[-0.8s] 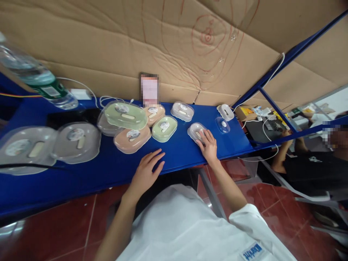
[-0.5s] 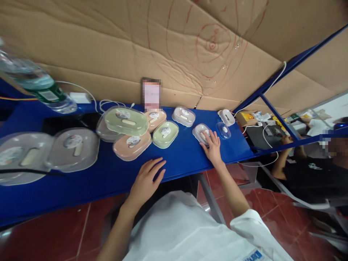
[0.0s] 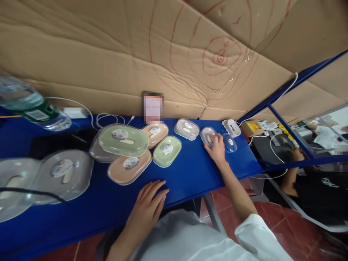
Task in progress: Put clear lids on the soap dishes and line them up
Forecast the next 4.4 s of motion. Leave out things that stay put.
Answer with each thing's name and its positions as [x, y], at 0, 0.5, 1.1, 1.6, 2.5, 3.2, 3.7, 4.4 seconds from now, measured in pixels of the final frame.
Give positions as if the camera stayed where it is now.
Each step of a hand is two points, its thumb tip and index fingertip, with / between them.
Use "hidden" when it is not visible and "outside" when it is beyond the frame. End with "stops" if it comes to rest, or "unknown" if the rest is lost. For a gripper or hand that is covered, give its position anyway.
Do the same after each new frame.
clear oval lid with sticker: [229, 143] [229, 140] [182, 177] [184, 172] [175, 177] [178, 180] [177, 184] [166, 182]
pale pink slotted soap dish tray: [232, 128] [232, 128] [233, 127] [216, 161] [202, 160] [230, 151] [186, 171] [163, 185]
cream soap dish base: hidden hidden hidden [232, 128] [226, 152] [221, 151] hidden hidden
left hand: [163, 196]/[170, 190] [164, 193]/[169, 189] [176, 193]/[185, 181] [178, 188]/[182, 175] [166, 193]/[171, 183] [169, 194]/[176, 184] [165, 201]/[170, 191] [157, 203]/[159, 192]
right hand: [205, 142]/[210, 134] [223, 147]/[230, 141] [233, 130]/[234, 127] [222, 174]/[219, 169] [229, 169]/[231, 159] [227, 158]/[227, 153] [199, 185]/[195, 174] [177, 195]/[171, 182]

